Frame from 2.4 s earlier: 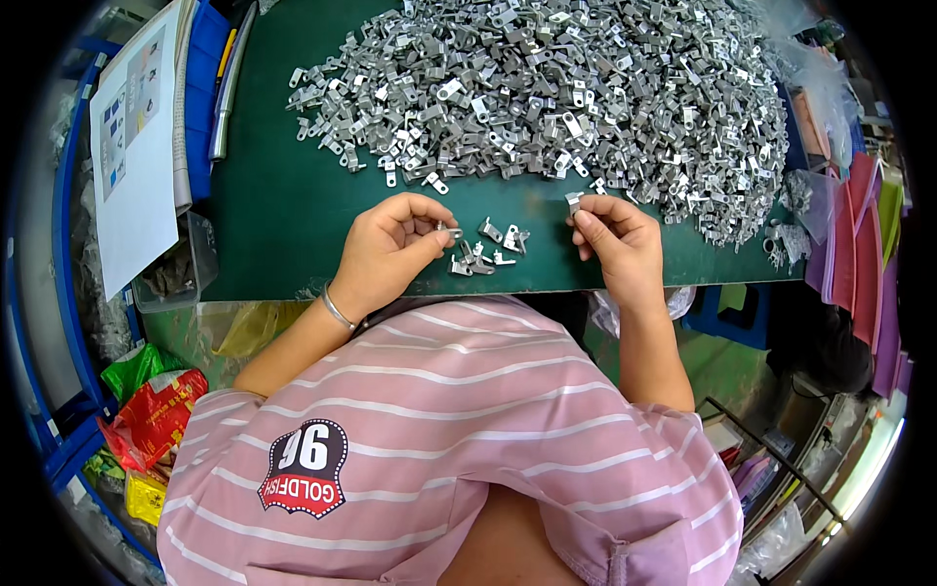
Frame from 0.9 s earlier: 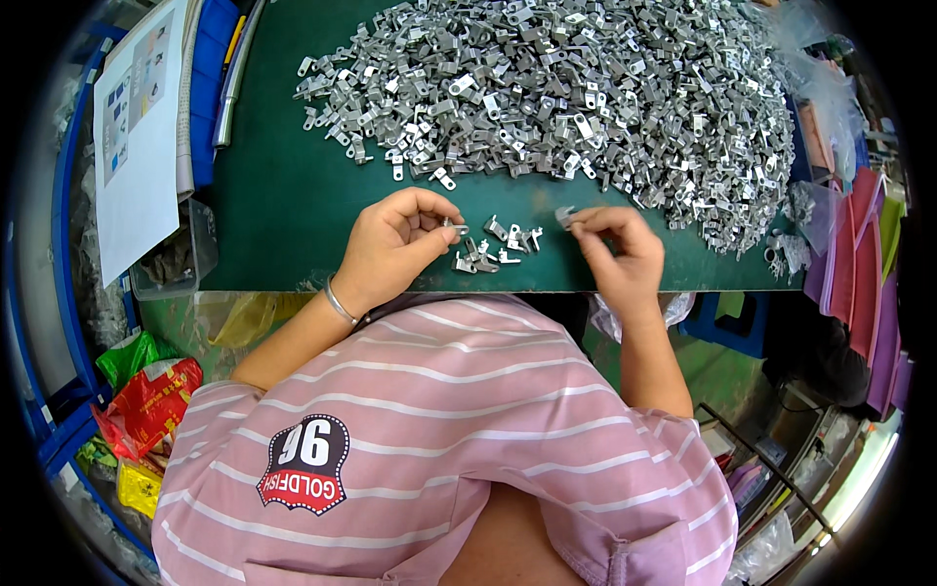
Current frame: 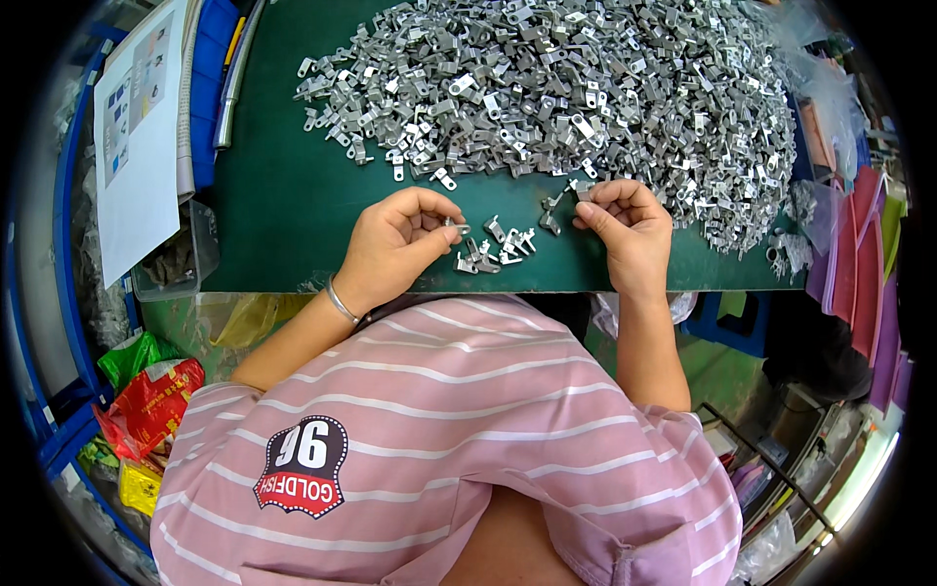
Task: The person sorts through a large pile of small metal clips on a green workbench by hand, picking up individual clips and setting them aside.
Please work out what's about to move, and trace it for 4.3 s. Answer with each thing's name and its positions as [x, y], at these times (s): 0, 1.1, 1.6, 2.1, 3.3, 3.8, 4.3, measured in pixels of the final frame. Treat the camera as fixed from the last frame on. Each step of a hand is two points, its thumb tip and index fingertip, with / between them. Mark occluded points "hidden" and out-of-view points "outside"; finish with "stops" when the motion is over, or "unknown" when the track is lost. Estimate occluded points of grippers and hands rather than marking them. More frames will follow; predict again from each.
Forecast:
small metal clip: [580, 189] [567, 217] hidden hidden hidden hidden hidden
small metal clip: hidden [577, 185] [574, 188] [577, 218] [550, 234] hidden hidden
small metal clip: hidden hidden hidden hidden [585, 200] [547, 233] [552, 234]
right hand: [582, 204]/[595, 194] [571, 228]/[569, 220] [584, 199]/[581, 187] [592, 215]/[583, 208] [594, 208]/[589, 206] [562, 235]/[562, 228] [606, 200]/[613, 197]

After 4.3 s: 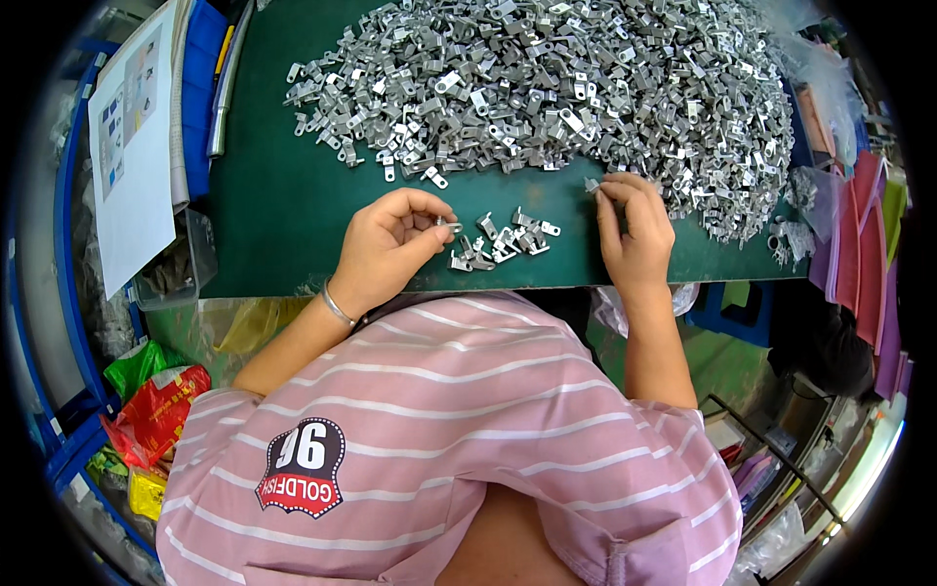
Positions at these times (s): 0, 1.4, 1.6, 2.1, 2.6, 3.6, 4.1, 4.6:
small metal clip: [593, 186] [561, 217] [561, 217] [561, 217] [561, 217] hidden hidden hidden
small metal clip: hidden hidden hidden hidden [588, 155] [570, 213] [559, 218] hidden
small metal clip: hidden hidden hidden hidden hidden [590, 182] [589, 187] [569, 214]
right hand: [601, 193]/[608, 190] [569, 197]/[573, 189] [582, 133]/[588, 117] [576, 150]/[579, 128] [593, 162]/[598, 133] [581, 219]/[582, 209] [601, 194]/[601, 189] [584, 223]/[584, 216]

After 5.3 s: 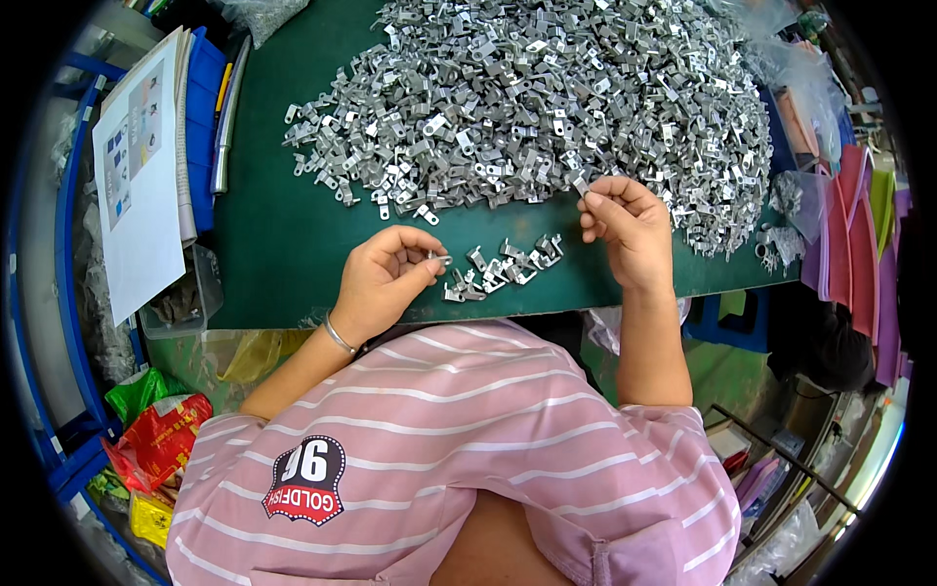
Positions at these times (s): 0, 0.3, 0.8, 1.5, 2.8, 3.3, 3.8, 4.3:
small metal clip: [581, 186] [547, 240] [554, 243] hidden hidden hidden hidden hidden
small metal clip: hidden hidden [573, 188] [554, 239] hidden hidden hidden hidden
small metal clip: hidden hidden hidden hidden hidden [537, 215] [505, 257] hidden
small metal clip: [426, 215] [426, 215] [426, 215] [426, 215] [426, 215] [441, 233] [423, 249] [427, 266]
right hand: [592, 193]/[588, 189] [565, 237]/[562, 228] [587, 197]/[591, 191] [559, 221]/[562, 213] [534, 173]/[540, 148] [535, 235]/[545, 201] [518, 252]/[517, 239] [530, 212]/[528, 196]

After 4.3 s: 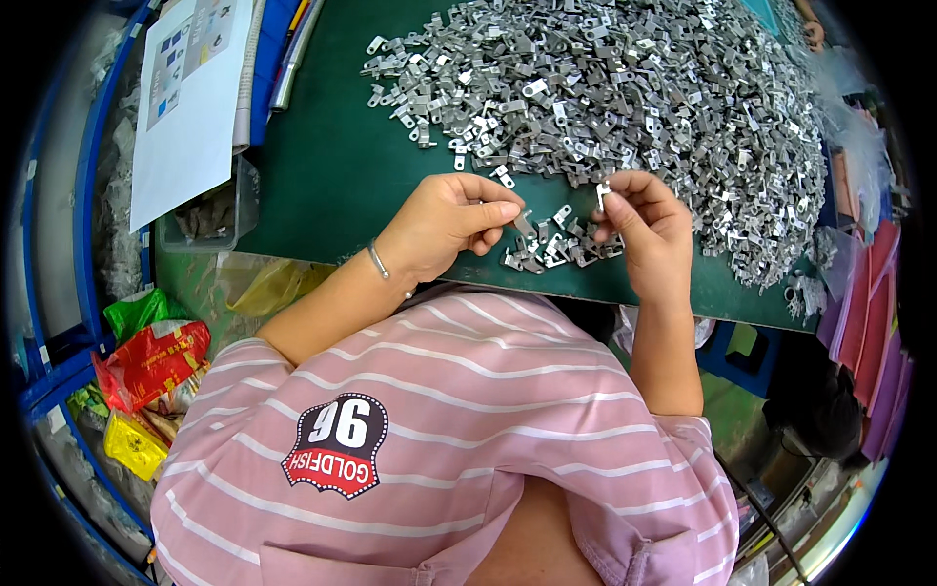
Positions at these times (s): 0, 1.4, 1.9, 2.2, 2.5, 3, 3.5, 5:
small metal clip: [504, 176] [504, 186] [499, 193] [494, 200] [512, 216] [516, 208] stops
small metal clip: hidden hidden [599, 145] [589, 190] [588, 201] [544, 233] hidden hidden
left hand: [516, 209]/[518, 210] [498, 189]/[494, 181] [486, 197]/[491, 185] [482, 202]/[496, 187] [500, 211]/[513, 197] [497, 202]/[511, 191] [505, 213]/[510, 192] [500, 200]/[511, 198]
right hand: [604, 198]/[604, 183] [588, 198]/[591, 186] [608, 153]/[607, 142] [610, 183]/[598, 171] [610, 196]/[596, 183] [560, 240]/[553, 231] [533, 233]/[542, 219] [574, 202]/[568, 191]

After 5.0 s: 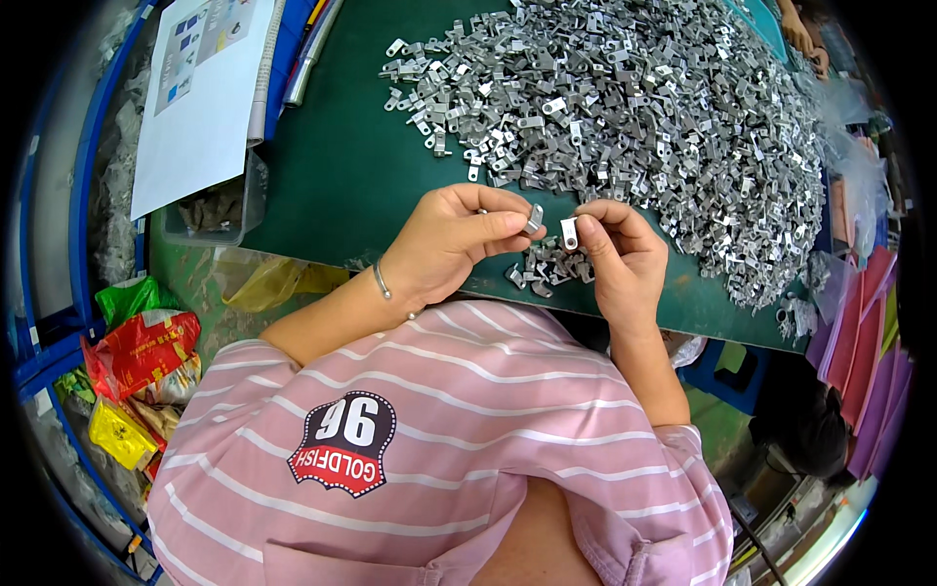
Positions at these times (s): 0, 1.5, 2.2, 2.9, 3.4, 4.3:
small metal clip: [570, 233] [589, 231] hidden hidden hidden hidden
small metal clip: hidden hidden hidden hidden [510, 201] [554, 219]
small metal clip: hidden hidden hidden hidden [602, 173] [612, 205]
left hand: [514, 213]/[524, 212] [543, 237]/[547, 224] [512, 251]/[506, 236] [533, 226]/[538, 211] [530, 215]/[533, 205] [540, 215]/[543, 214]
right hand: [584, 219]/[579, 208] [607, 225]/[599, 215] [618, 180]/[626, 173] [576, 227]/[579, 220] [605, 183]/[610, 167] [619, 212]/[620, 201]

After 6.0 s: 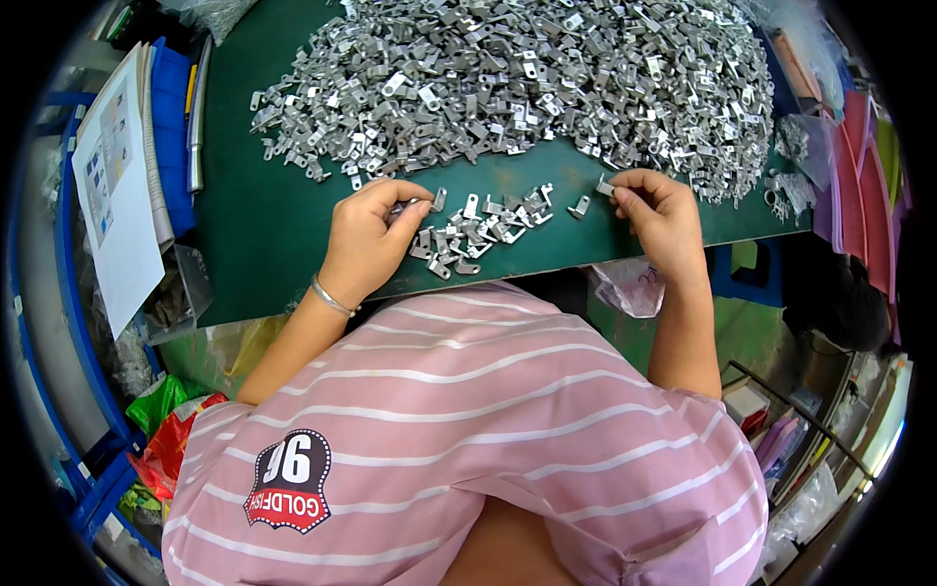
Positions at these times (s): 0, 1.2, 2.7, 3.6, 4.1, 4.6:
small metal clip: [580, 207] [567, 204] [546, 217] hidden hidden hidden
right hand: [613, 192]/[607, 187] [572, 195]/[567, 183] [568, 219]/[563, 209] [555, 210]/[547, 194] [549, 209]/[534, 203] [547, 208]/[542, 197]

